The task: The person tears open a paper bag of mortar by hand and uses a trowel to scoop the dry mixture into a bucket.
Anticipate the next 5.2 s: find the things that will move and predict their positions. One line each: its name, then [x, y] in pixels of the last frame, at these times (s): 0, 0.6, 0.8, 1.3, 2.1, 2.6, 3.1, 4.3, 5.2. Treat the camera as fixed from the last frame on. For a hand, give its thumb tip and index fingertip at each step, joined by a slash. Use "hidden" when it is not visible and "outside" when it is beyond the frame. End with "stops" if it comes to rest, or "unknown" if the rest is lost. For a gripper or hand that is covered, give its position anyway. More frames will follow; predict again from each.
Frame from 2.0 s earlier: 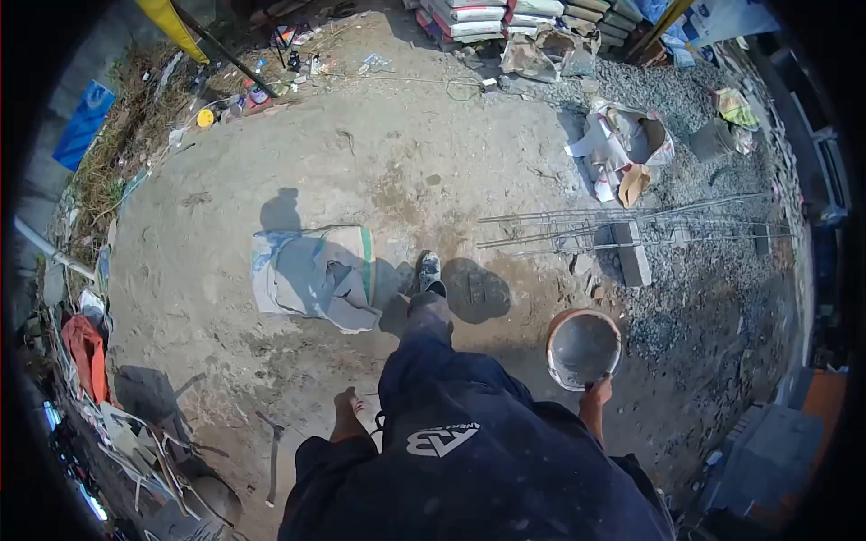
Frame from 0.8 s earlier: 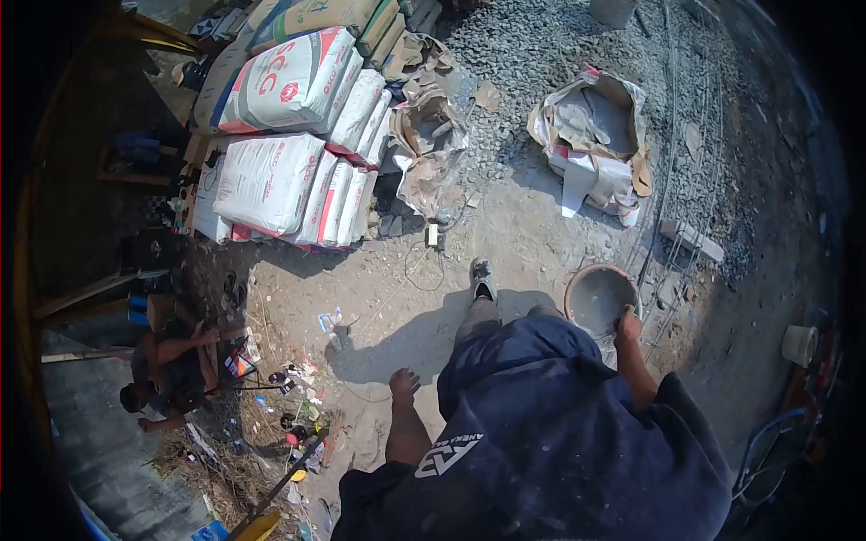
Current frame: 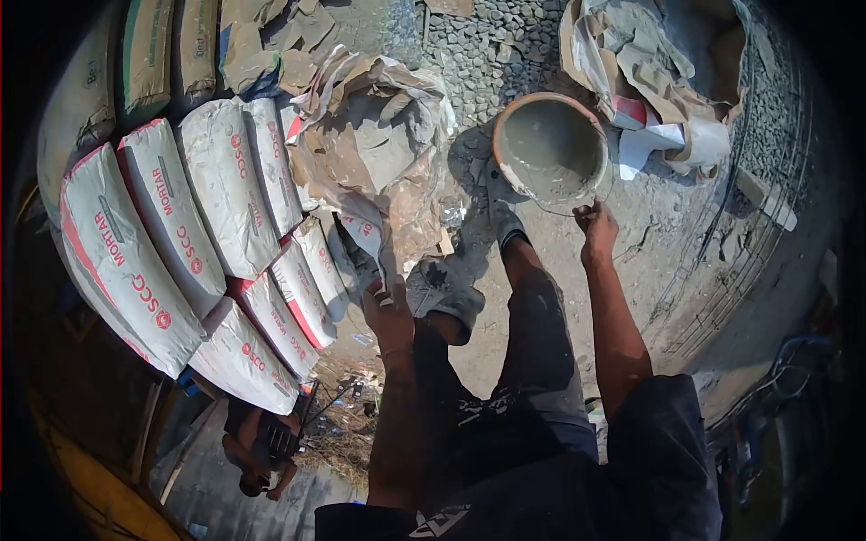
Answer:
torn paper bag of mortar: [375, 146] [375, 146] [377, 147] [372, 130] [353, 114] [325, 138] [339, 141] [328, 154] [350, 151]
trowel with wooden handle: [392, 111] [392, 111] [392, 111] hidden hidden [368, 139] [385, 120] [409, 142] [380, 170]
left hand: [400, 281]/[382, 281] [360, 165]/[332, 156] [347, 169]/[330, 158] [443, 82]/[444, 74] [422, 111]/[432, 88] [339, 173]/[290, 184] [334, 191]/[310, 185] [318, 194]/[300, 186] [310, 190]/[302, 183]
right hand: [600, 199]/[590, 206] [432, 149]/[462, 156] [439, 147]/[449, 157] [447, 140]/[469, 141] [401, 132]/[399, 113] [398, 161]/[400, 143] [410, 130]/[418, 127] [432, 141]/[433, 138] [416, 173]/[434, 164]

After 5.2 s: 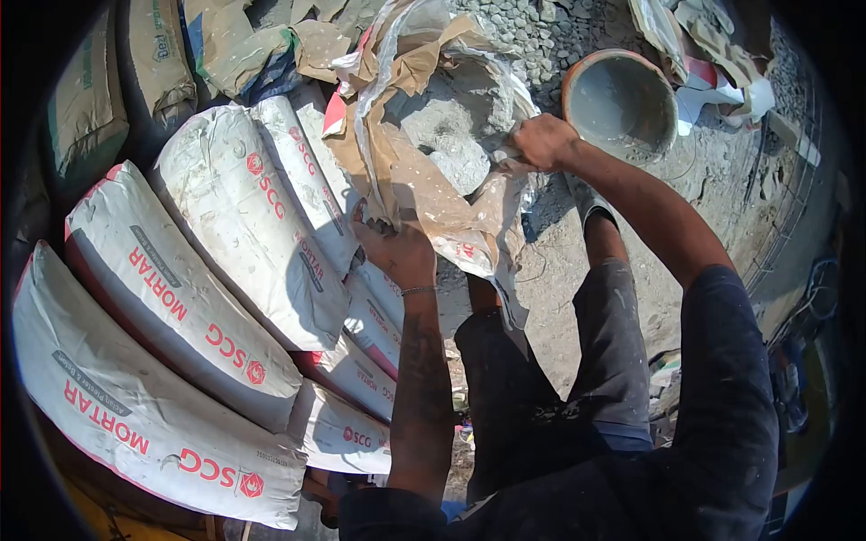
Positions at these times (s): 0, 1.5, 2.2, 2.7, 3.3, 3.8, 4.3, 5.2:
torn paper bag of mortar: [430, 146] [438, 135] [407, 150] [401, 144] [446, 136] [463, 133] [444, 140] [470, 132]
trowel with wooden handle: [470, 165] [616, 127] [459, 139] [478, 146] [506, 141] [626, 136] [632, 157] [617, 103]
left hand: [388, 210]/[365, 201] [420, 209]/[400, 205] [395, 235]/[387, 222] [386, 213]/[376, 206] [407, 213]/[399, 204] [424, 209]/[414, 202] [411, 222]/[405, 218] [518, 52]/[520, 37]
right hand: [513, 163]/[527, 148] [642, 180]/[652, 172] [464, 137]/[470, 136] [494, 147]/[506, 140] [568, 153]/[570, 137] [646, 169]/[654, 171] [642, 170]/[647, 191] [594, 164]/[608, 152]

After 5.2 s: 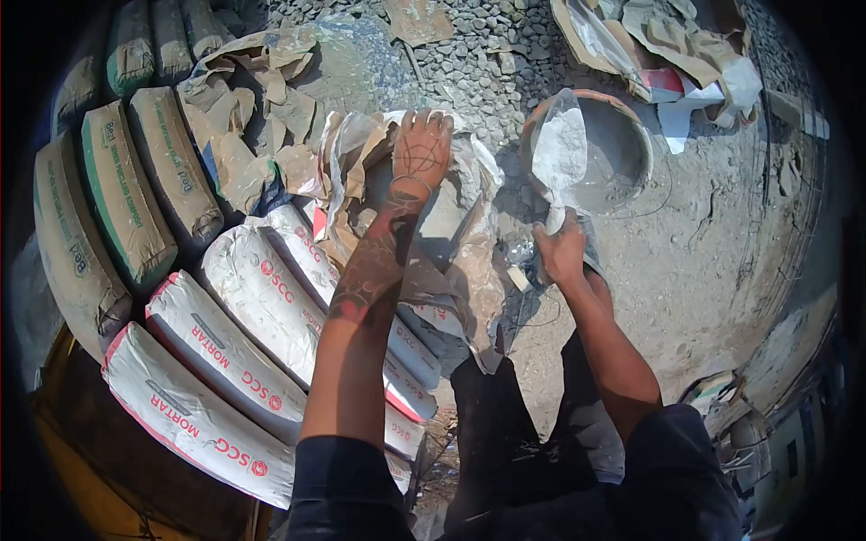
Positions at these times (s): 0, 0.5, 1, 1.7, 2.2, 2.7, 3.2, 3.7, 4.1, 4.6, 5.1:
trowel with wooden handle: [559, 157] [451, 77] [421, 85] [472, 87] [439, 89] [461, 102] [442, 86] [444, 85] [457, 91] [432, 96] [442, 97]
left hand: [448, 139]/[447, 124] [431, 120]/[426, 120] [413, 135]/[410, 143] [420, 119]/[415, 126] [443, 134]/[433, 131] [382, 76]/[375, 89] [433, 136]/[437, 129] [440, 141]/[431, 135] [420, 124]/[413, 122] [443, 159]/[444, 143] [430, 138]/[431, 128]
right hand: [539, 227]/[559, 209] [450, 133]/[466, 116] [433, 133]/[446, 105] [449, 133]/[466, 127] [450, 144]/[461, 122] [459, 156]/[467, 143] [450, 134]/[462, 113] [449, 128]/[466, 118] [455, 146]/[473, 121] [452, 146]/[458, 129] [448, 142]/[461, 128]

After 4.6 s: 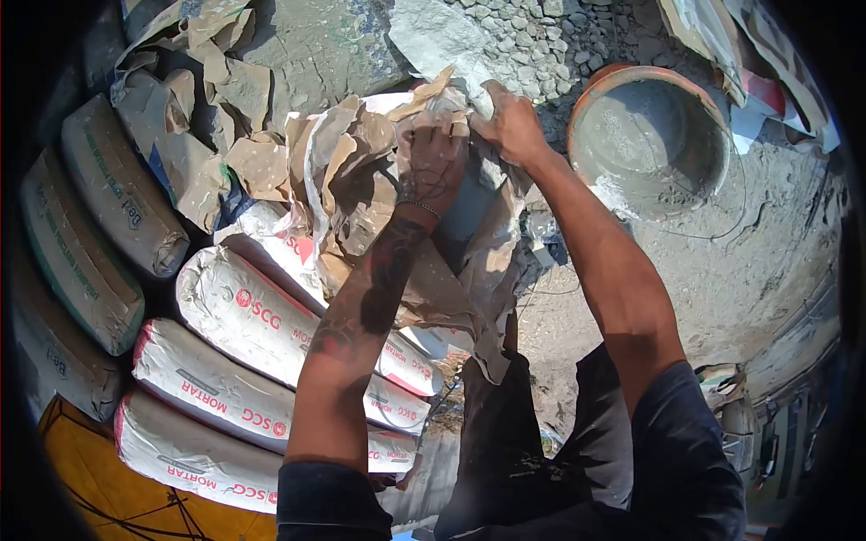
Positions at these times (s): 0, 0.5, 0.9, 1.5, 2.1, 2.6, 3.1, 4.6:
torn paper bag of mortar: [413, 216] [423, 210] [424, 210] [431, 215] [420, 203] [377, 219] [417, 215] [427, 201]
trowel with wooden handle: [445, 45] [460, 44] [447, 45] [489, 50] [478, 46] [565, 135] [545, 150] [559, 178]
left hand: [461, 141]/[462, 119] [441, 106]/[442, 91] [451, 116]/[451, 104] [460, 110]/[451, 101] [406, 102]/[407, 87] [462, 238]/[453, 207] [415, 288]/[401, 285] [504, 181]/[498, 175]
right hand: [473, 118]/[482, 92] [468, 112]/[486, 90] [469, 120]/[481, 84] [468, 99]/[484, 92] [477, 115]/[495, 99] [556, 257]/[572, 218] [486, 232]/[534, 217] [527, 220]/[538, 212]

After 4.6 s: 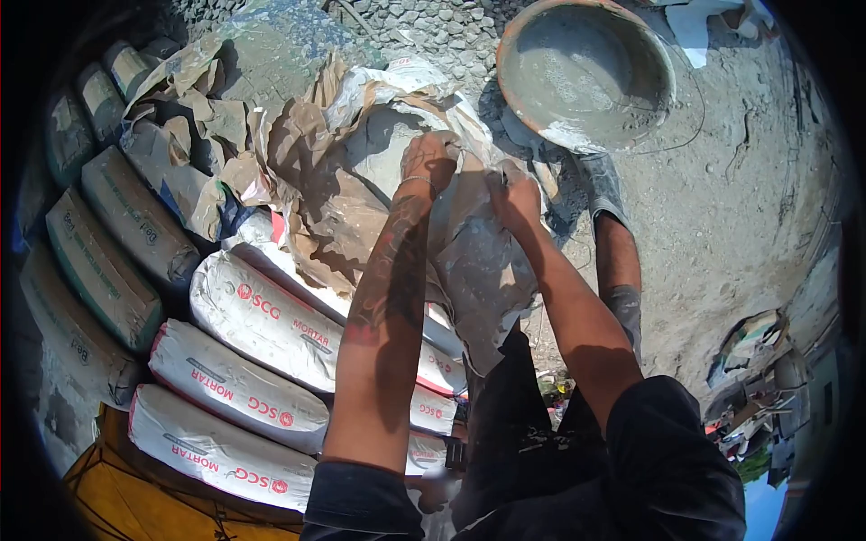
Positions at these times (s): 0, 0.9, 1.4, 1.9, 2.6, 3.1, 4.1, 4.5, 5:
torn paper bag of mortar: [392, 183] [390, 183] [390, 181] [393, 194] [386, 184] [389, 170] [388, 162] [382, 164] [377, 166]
left hand: [457, 148]/[453, 145] [454, 152]/[449, 151] [450, 154]/[439, 148] [445, 263]/[446, 246] [438, 179]/[442, 159] [487, 129]/[480, 128] [483, 131]/[493, 121] [468, 142]/[471, 138] [465, 141]/[471, 132]
right hand: [488, 178]/[501, 171] [498, 168]/[508, 177] [519, 240]/[517, 244] [527, 271]/[527, 276] [476, 175]/[474, 179] [499, 157]/[500, 157] [499, 152]/[502, 157] [483, 155]/[487, 157] [487, 143]/[489, 143]

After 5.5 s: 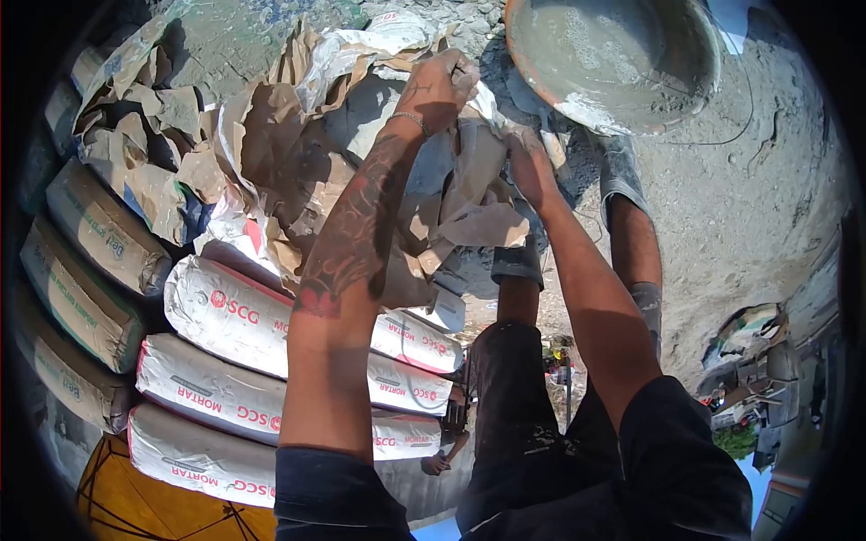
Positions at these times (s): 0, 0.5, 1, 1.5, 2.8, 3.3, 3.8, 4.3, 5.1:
torn paper bag of mortar: [363, 149] [355, 153] [359, 152] [358, 149] [369, 155] [363, 154] [366, 148] [367, 154] [396, 168]
left hand: [473, 75]/[463, 73] [460, 51]/[449, 43] [459, 96]/[454, 96] [456, 96]/[454, 93] [435, 153]/[427, 138] [461, 133]/[467, 121] [464, 140]/[469, 133] [461, 139]/[454, 131] [440, 235]/[432, 222]
right hand: [504, 127]/[509, 132] [494, 145]/[493, 138] [486, 115]/[482, 104] [480, 116]/[484, 116] [547, 188]/[575, 178] [470, 153]/[475, 152] [494, 151]/[479, 163] [465, 156]/[479, 162] [448, 280]/[455, 269]

